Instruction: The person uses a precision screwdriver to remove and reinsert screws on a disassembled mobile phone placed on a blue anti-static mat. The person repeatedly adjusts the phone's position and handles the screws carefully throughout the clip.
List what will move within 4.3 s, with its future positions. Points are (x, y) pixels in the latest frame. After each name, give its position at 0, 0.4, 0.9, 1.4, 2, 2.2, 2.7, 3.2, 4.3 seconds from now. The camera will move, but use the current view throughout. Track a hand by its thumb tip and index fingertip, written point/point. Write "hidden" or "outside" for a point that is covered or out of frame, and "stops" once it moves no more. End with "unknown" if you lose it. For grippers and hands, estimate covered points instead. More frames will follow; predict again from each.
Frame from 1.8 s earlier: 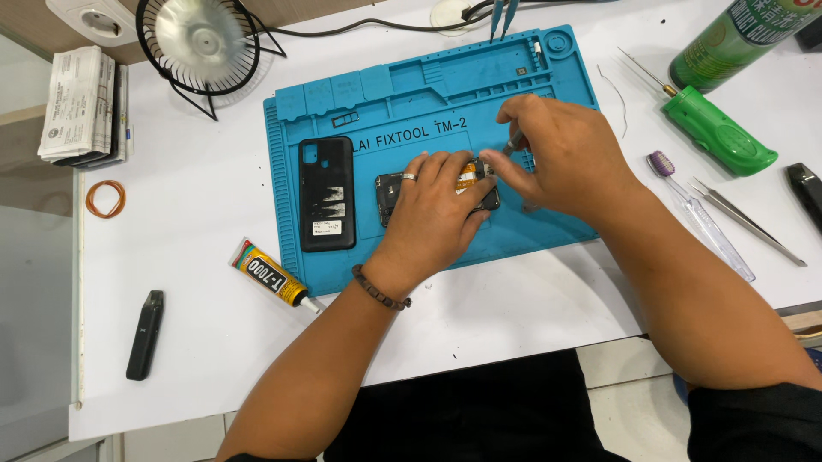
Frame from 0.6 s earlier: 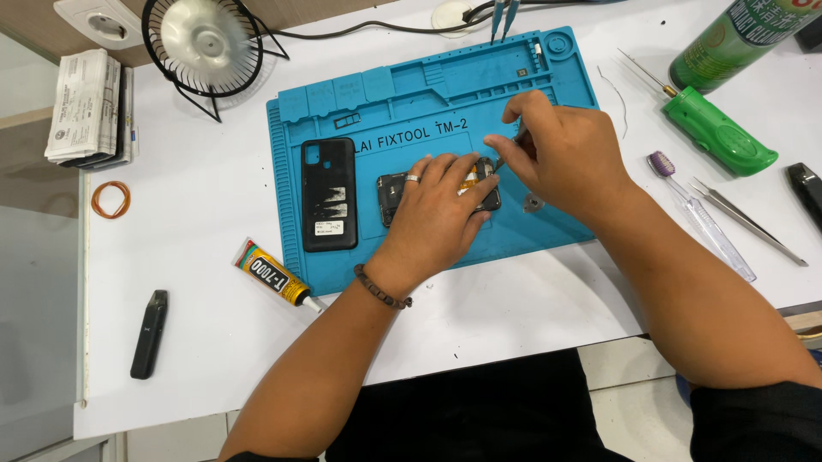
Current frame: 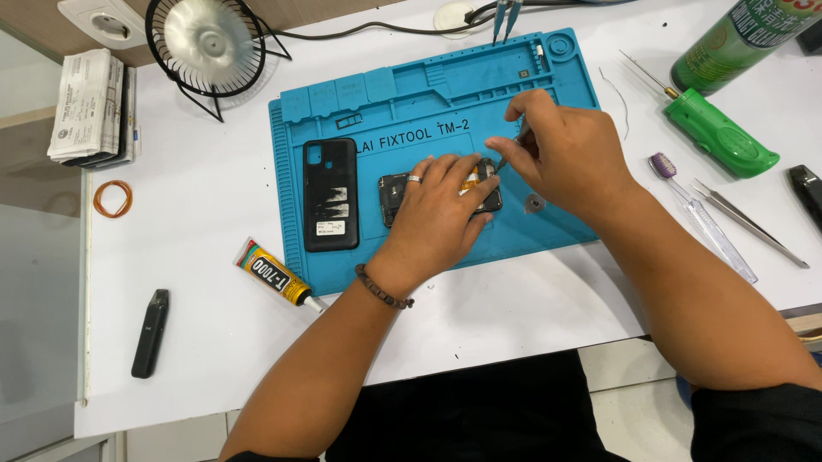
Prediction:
right hand: (508, 140)/(516, 115) (503, 154)/(504, 120) (511, 154)/(503, 123) (507, 147)/(506, 122) (507, 147)/(503, 121) (503, 162)/(494, 126) (506, 148)/(501, 120) (508, 143)/(510, 115) (503, 145)/(509, 112)

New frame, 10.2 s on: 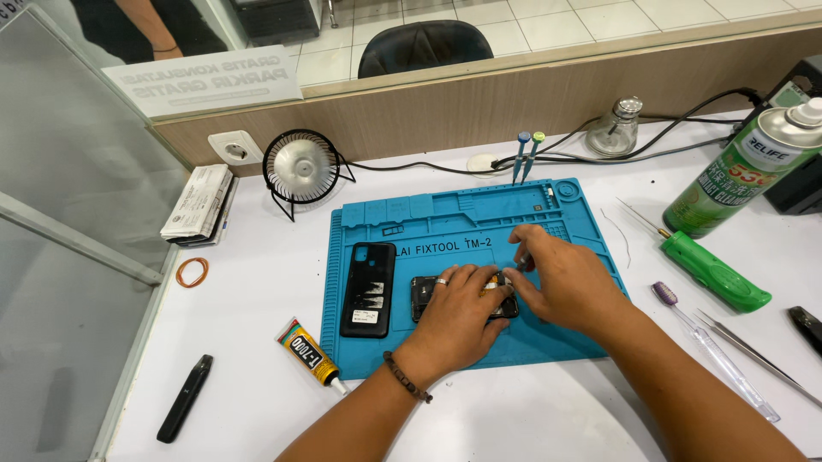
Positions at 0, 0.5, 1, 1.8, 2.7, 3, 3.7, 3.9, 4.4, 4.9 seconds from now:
silver precision screwdriver: (525, 259) (522, 256) (525, 258) (529, 246) (528, 248) (528, 248) (526, 251) (526, 249) (535, 242) (537, 241)
left hand: (505, 322)/(509, 291) (505, 322)/(509, 291) (503, 317)/(506, 287) (494, 286)/(495, 278) (486, 282)/(487, 285) (489, 283)/(486, 288) (486, 283)/(485, 287) (480, 283)/(478, 289) (476, 271)/(464, 247) (480, 271)/(467, 250)
right hand: (515, 272)/(516, 240) (517, 268)/(513, 242) (517, 264)/(516, 236) (513, 250)/(531, 225) (514, 247)/(529, 225) (515, 246)/(531, 225) (511, 251)/(529, 227) (511, 248)/(529, 226) (528, 234)/(551, 216) (527, 236)/(552, 218)

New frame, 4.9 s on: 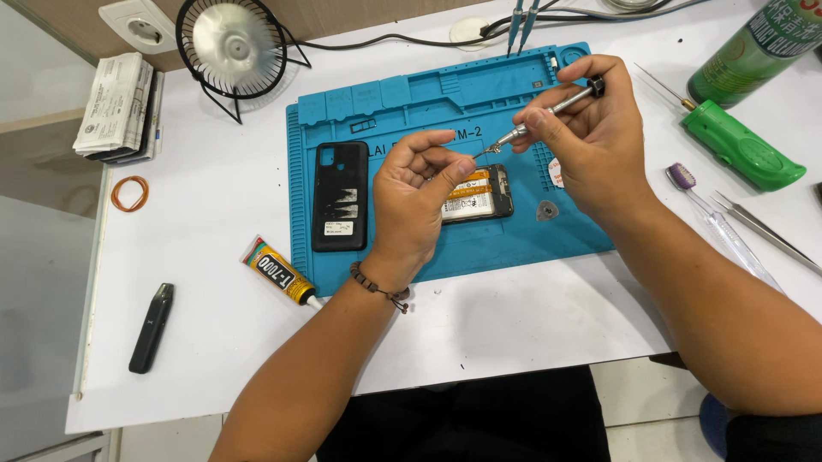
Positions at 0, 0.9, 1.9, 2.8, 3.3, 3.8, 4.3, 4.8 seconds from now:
silver precision screwdriver: (543, 118) (560, 105) (525, 135) (521, 133) (521, 136) (523, 135) stops
left hand: (470, 163)/(452, 137) (500, 184)/(470, 133) (502, 222)/(484, 183) (501, 220)/(484, 182) (501, 222)/(492, 178) (509, 232)/(499, 174) (520, 233)/(499, 176) (519, 234)/(499, 177)
right hand: (530, 112)/(564, 83) (553, 94)/(580, 63) (516, 142)/(515, 104) (514, 146)/(518, 112) (518, 150)/(524, 119) (514, 147)/(517, 111) (514, 136)/(520, 110) (506, 135)/(521, 107)

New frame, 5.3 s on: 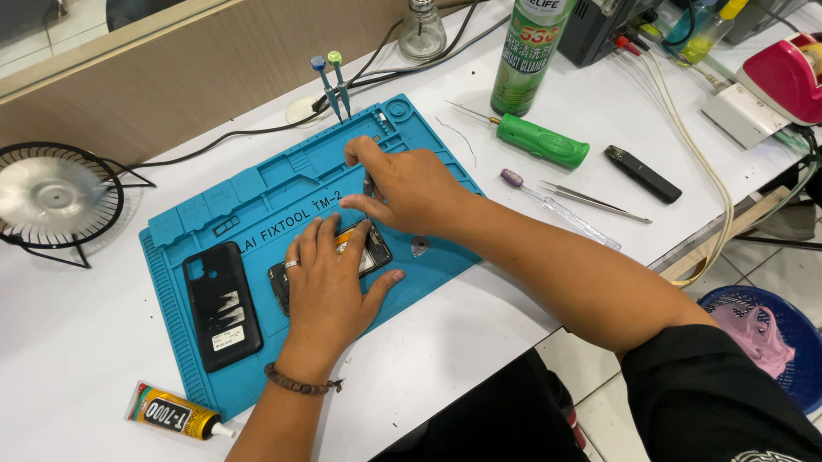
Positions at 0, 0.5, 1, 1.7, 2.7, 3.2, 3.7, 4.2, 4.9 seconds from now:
right hand: (348, 195)/(350, 163) (350, 196)/(346, 169) (359, 193)/(347, 168) (359, 198)/(348, 175) (363, 191)/(355, 165) (365, 189)/(355, 164) (363, 183)/(362, 161) (363, 187)/(361, 164) (365, 193)/(357, 171)

